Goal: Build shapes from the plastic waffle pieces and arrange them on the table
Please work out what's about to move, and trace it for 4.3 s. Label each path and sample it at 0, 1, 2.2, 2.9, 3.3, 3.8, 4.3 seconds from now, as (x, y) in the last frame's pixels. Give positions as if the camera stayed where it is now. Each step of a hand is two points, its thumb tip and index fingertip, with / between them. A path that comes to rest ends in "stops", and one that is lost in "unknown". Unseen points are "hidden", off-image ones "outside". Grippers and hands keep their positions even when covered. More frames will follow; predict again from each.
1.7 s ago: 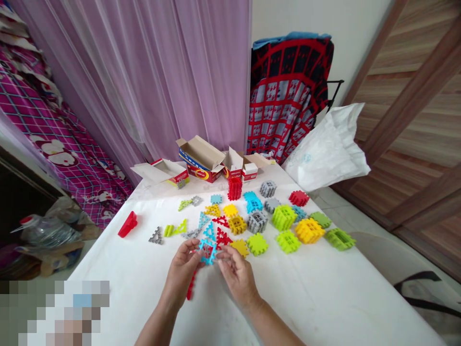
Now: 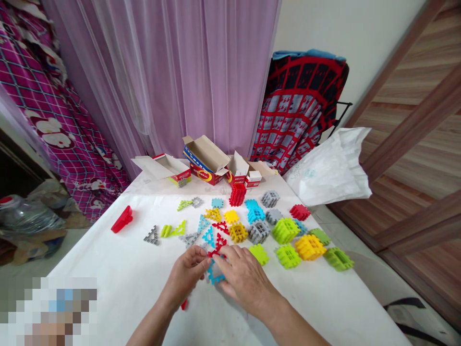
blue square waffle frame: (215, 272) (256, 212) stops
red waffle triangle: (184, 305) (184, 305) (184, 305) (179, 259) (186, 246) (184, 245) (176, 247)
gray waffle triangle: (199, 257) (199, 257) (199, 257) (190, 273) (186, 282) (198, 279) (199, 278)
left hand: (215, 258)/(206, 258) (171, 235)/(172, 230) (170, 233)/(170, 229) (157, 232)/(157, 228) (185, 254)/(188, 244) (183, 247)/(179, 232) (152, 241)/(157, 236)
right hand: (221, 276)/(214, 259) (263, 216)/(256, 206) (258, 208)/(252, 205) (185, 259)/(183, 261) (191, 286)/(185, 289) (200, 275)/(193, 276) (199, 277)/(192, 278)

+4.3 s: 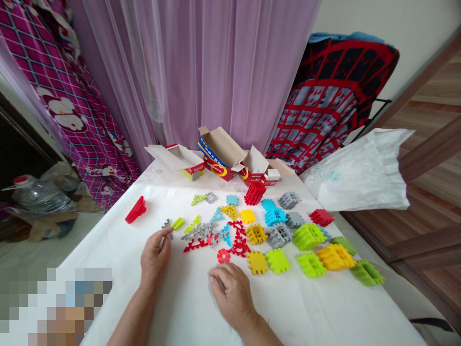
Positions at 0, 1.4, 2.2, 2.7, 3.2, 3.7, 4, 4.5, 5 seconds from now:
gray waffle triangle: (218, 281) (223, 250) (218, 263) (218, 263) (218, 263) hidden hidden hidden hidden
gray waffle triangle: (207, 232) (207, 232) (207, 232) (209, 232) (213, 248) (215, 256) (221, 258) (220, 261) (218, 261)
left hand: (167, 236)/(171, 230) (172, 234)/(175, 225) (184, 239)/(187, 241) (183, 237)/(186, 238) (208, 250)/(208, 251) (215, 258)/(214, 260) (186, 236)/(192, 241) (179, 234)/(183, 239) (170, 232)/(177, 237)
right hand: (216, 278)/(209, 279) (226, 252)/(221, 244) (219, 243)/(216, 242) (211, 238)/(210, 227) (217, 237)/(218, 239) (219, 263)/(215, 261) (232, 258)/(228, 253) (226, 266)/(223, 264) (223, 255)/(221, 254)

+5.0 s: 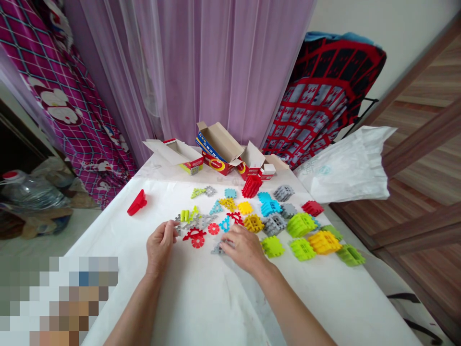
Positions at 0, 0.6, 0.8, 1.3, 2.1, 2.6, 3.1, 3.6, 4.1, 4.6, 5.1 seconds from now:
gray waffle triangle: (205, 220) (203, 219) (205, 218) (218, 248) (218, 249) (217, 251) hidden hidden hidden hidden hidden
gray waffle triangle: (194, 224) (194, 224) (194, 224) (194, 224) (194, 224) (187, 228) (191, 233) (196, 231) (202, 242) (221, 248) (220, 248)
left hand: (173, 222)/(179, 227) (173, 221)/(179, 226) (173, 222)/(179, 226) (173, 222)/(180, 227) (171, 221)/(178, 226) (166, 220)/(174, 224) (193, 227)/(197, 229) (195, 231)/(195, 225) (201, 236)/(199, 232) (176, 229)/(173, 225) (176, 230)/(172, 225)
right hand: (223, 243)/(221, 243) (212, 219)/(208, 221) (213, 218)/(211, 218) (227, 251)/(228, 252) (221, 245)/(222, 244) (195, 229)/(195, 229) (196, 235)/(193, 235) (205, 240)/(201, 242) (208, 244)/(210, 249) (230, 250)/(228, 251) (228, 253)/(227, 253)

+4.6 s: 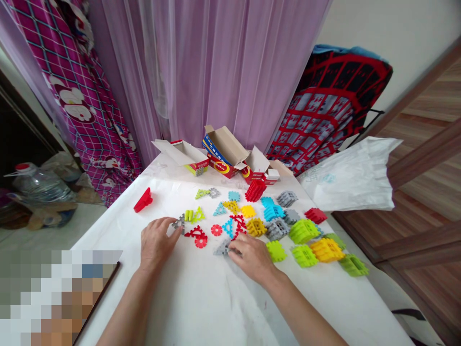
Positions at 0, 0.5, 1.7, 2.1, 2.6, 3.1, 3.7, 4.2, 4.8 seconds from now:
gray waffle triangle: (179, 223) (179, 223) (173, 222) (200, 243) (209, 237) (212, 250) (225, 248) stops
left hand: (179, 227)/(177, 223) (180, 228)/(175, 223) (163, 217)/(169, 223) (202, 233)/(197, 248) (207, 236)/(204, 237) (217, 247)/(208, 256) (189, 222)/(189, 229) (192, 224)/(191, 231) (192, 225)/(192, 230)
right hand: (232, 251)/(229, 252) (229, 254)/(228, 254) (229, 250)/(225, 253) (216, 247)/(211, 244) (215, 247)/(214, 247) (215, 254)/(219, 259) (235, 252)/(233, 252) (229, 255)/(230, 255) (230, 254)/(229, 252)

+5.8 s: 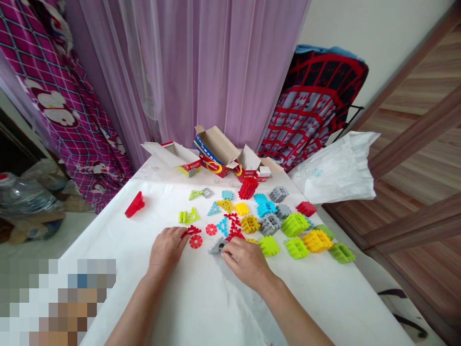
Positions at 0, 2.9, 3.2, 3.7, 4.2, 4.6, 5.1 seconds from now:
red waffle triangle: (192, 231) (195, 202) stops
red waffle triangle: (233, 217) (233, 217) (233, 217) (233, 217) (198, 214) (201, 202) (198, 205)
right hand: (225, 252)/(224, 258) (202, 206)/(200, 206) (204, 208)/(202, 208) (207, 218)/(212, 225) (202, 213)/(202, 214) (204, 203)/(207, 203) (201, 207)/(202, 205)

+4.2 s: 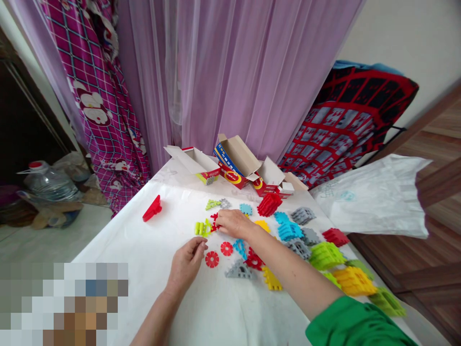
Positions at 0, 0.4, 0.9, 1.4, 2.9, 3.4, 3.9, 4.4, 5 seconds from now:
red waffle triangle: (215, 226) (219, 212) (215, 215) (220, 217) (226, 218) (226, 218) (226, 218) hidden hidden
red waffle triangle: (253, 257) (253, 257) (253, 257) (253, 257) (253, 250) (249, 239) (234, 237) (227, 218) (224, 217)
right hand: (220, 226)/(219, 225) (223, 214)/(224, 214) (219, 218)/(219, 216) (224, 221)/(225, 220) (257, 247)/(253, 244) (250, 240)/(246, 234) (239, 238)/(237, 238) (235, 223)/(234, 224) (230, 218)/(229, 218)

